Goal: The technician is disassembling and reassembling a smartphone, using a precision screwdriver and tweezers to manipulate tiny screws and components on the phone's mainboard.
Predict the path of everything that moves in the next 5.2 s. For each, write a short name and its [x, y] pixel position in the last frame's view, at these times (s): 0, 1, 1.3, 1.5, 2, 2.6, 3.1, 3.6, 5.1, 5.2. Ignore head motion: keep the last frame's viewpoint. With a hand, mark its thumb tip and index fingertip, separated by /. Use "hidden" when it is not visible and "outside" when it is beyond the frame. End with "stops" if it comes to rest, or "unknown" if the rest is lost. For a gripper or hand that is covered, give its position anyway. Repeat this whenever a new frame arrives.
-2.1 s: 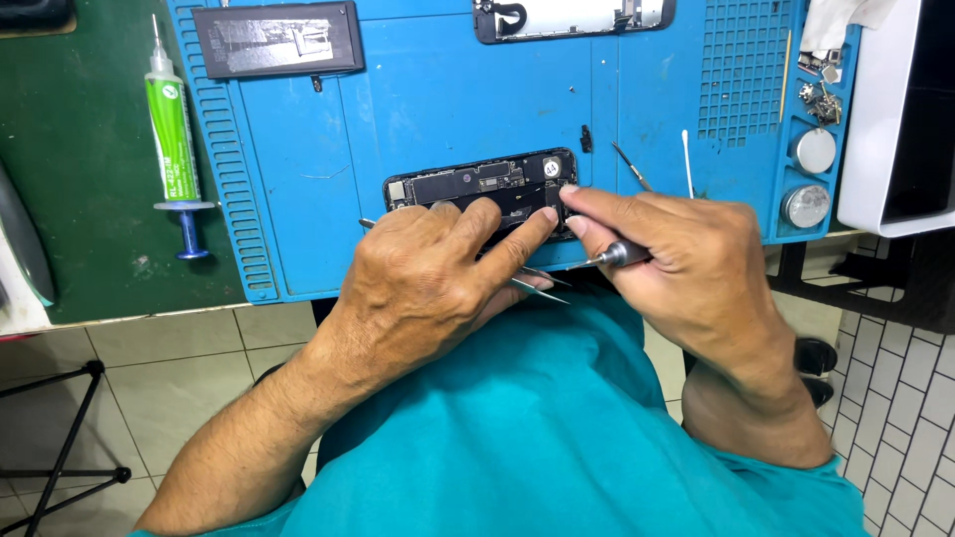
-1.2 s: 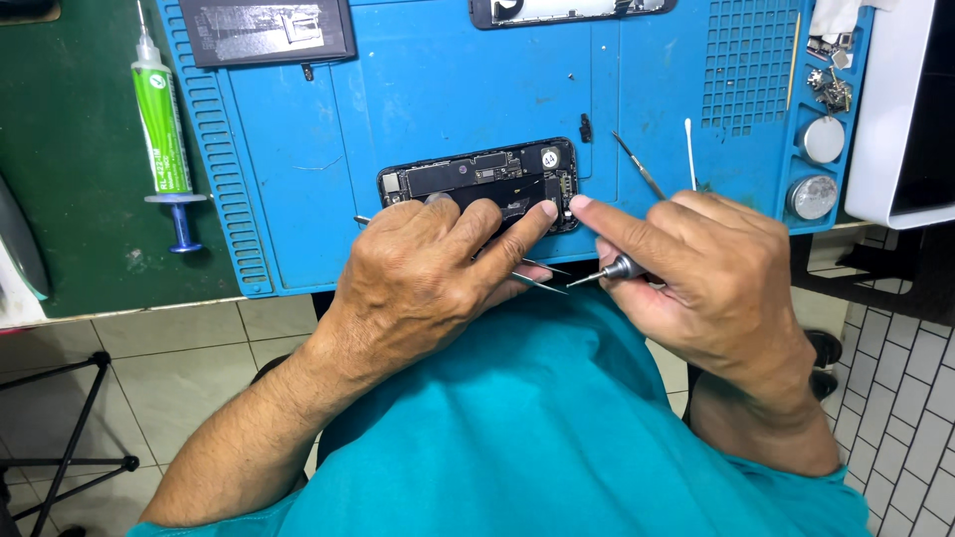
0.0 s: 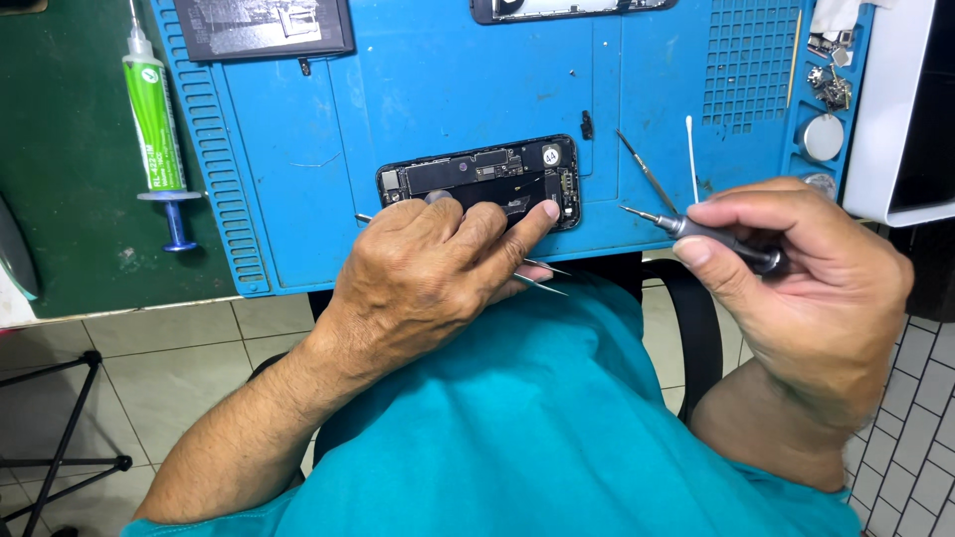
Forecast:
silver precision screwdriver: [704, 237] [836, 181] [866, 149] [865, 132] [872, 98] [899, 61] [742, 76] [719, 48] [647, 222] [646, 221]
left hand: [550, 268]/[555, 200] [550, 268]/[557, 198] [559, 266]/[563, 199] [562, 268]/[567, 199] [564, 261]/[574, 195] [565, 260]/[573, 192] [559, 259]/[563, 191] [556, 263]/[555, 194] [550, 272]/[540, 207] [550, 272]/[539, 207]
right hand: [675, 239]/[704, 209] [825, 177]/[949, 117] [840, 131]/outside [835, 116]/outside [842, 84]/outside [868, 49]/outside [709, 72]/outside [691, 42]/outside [632, 207]/[658, 203] [632, 205]/[658, 202]

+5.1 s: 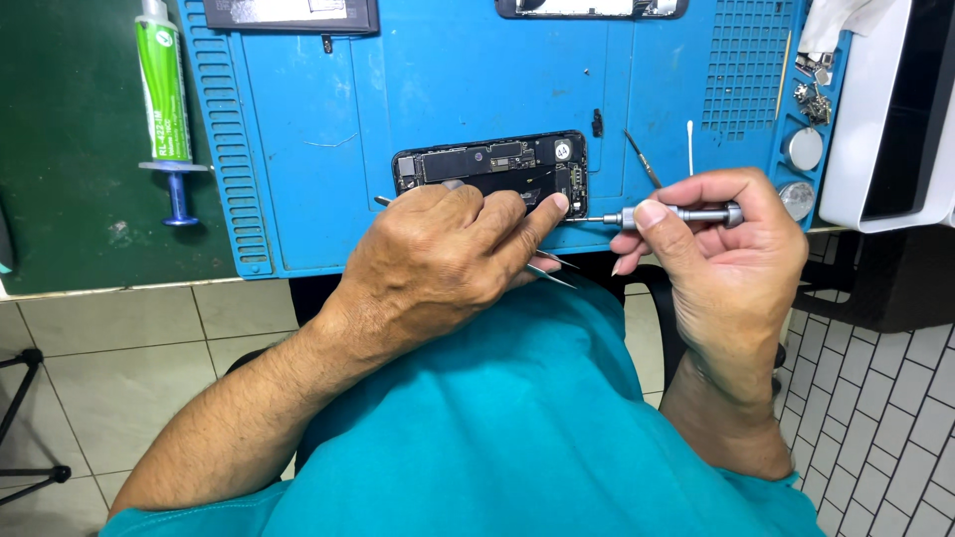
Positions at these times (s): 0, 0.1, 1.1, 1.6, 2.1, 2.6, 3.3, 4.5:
silver precision screwdriver: [654, 218] [653, 217] [652, 229] [648, 242] [648, 245] [621, 226] [624, 230] [583, 229]
right hand: [640, 203]/[665, 200] [640, 202]/[665, 199] [634, 219]/[666, 213] [624, 223]/[666, 223] [607, 225]/[649, 225] [576, 244]/[605, 166] [595, 236]/[601, 180] [568, 237]/[584, 200]

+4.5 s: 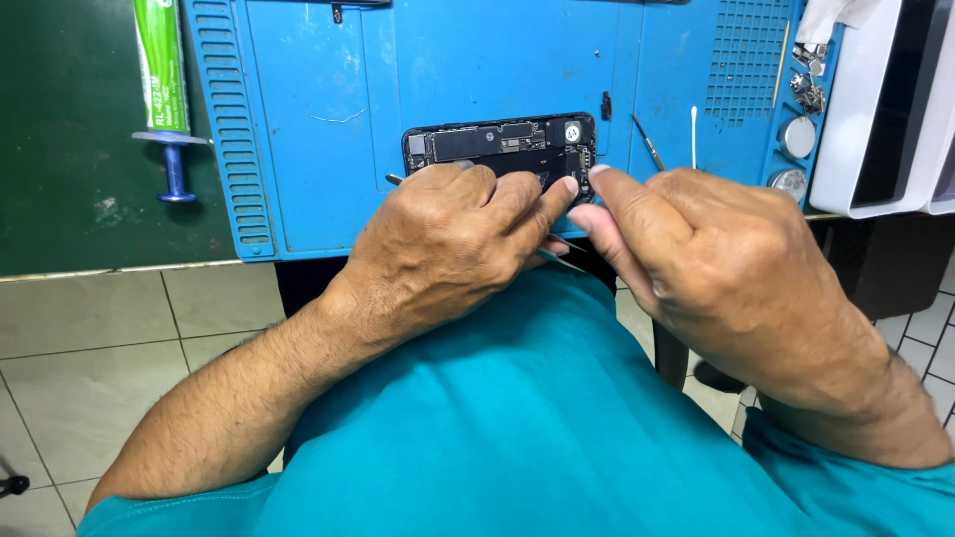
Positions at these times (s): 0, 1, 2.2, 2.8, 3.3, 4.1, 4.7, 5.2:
silver precision screwdriver: [600, 206] [608, 213] [652, 205] [665, 202] [667, 196] [667, 193] [673, 164] [663, 153]
metal tweezers: [546, 251] [551, 248] [557, 237] [559, 236] [561, 229] [562, 224] [560, 231] [557, 232]
left hand: [574, 244]/[564, 180] [579, 250]/[567, 182] [582, 238]/[581, 160] [586, 236]/[586, 157] [588, 231]/[589, 148] [589, 229]/[589, 148] [588, 234]/[586, 150] [583, 234]/[582, 153]
right hand: [584, 214]/[602, 176] [616, 229]/[591, 154] [626, 217]/[630, 161] [635, 210]/[646, 162] [640, 206]/[652, 158] [638, 201]/[652, 158] [644, 168]/[683, 120] [634, 148]/[664, 138]

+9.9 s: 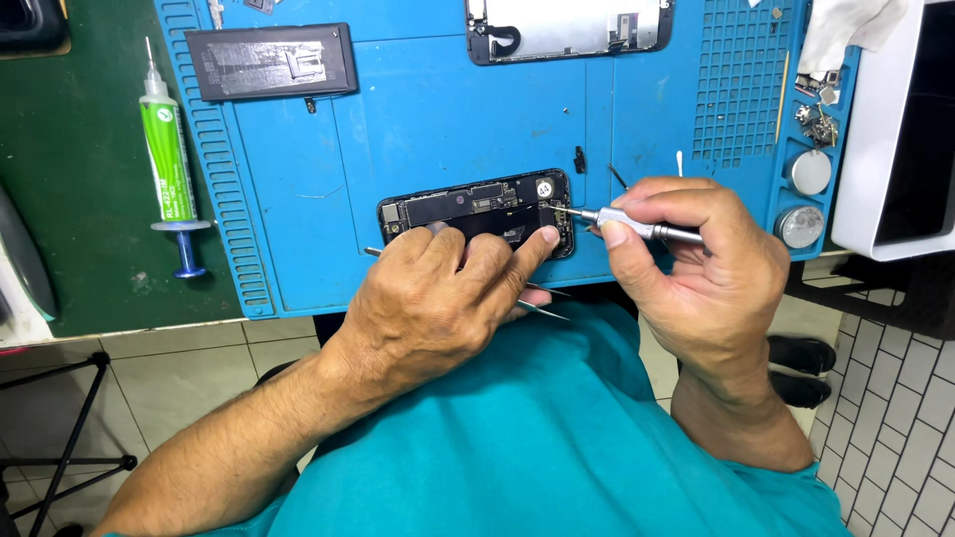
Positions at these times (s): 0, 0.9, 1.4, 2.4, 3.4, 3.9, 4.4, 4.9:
silver precision screwdriver: [630, 225] [643, 256] [639, 255] [640, 255] [679, 242] [701, 166] [663, 128] [653, 121]
right hand: [606, 218]/[633, 208] [621, 246]/[649, 244] [619, 244]/[648, 242] [618, 245]/[646, 240] [664, 237]/[693, 226] [683, 160]/[716, 148] [640, 118]/[674, 103] [633, 109]/[661, 94]

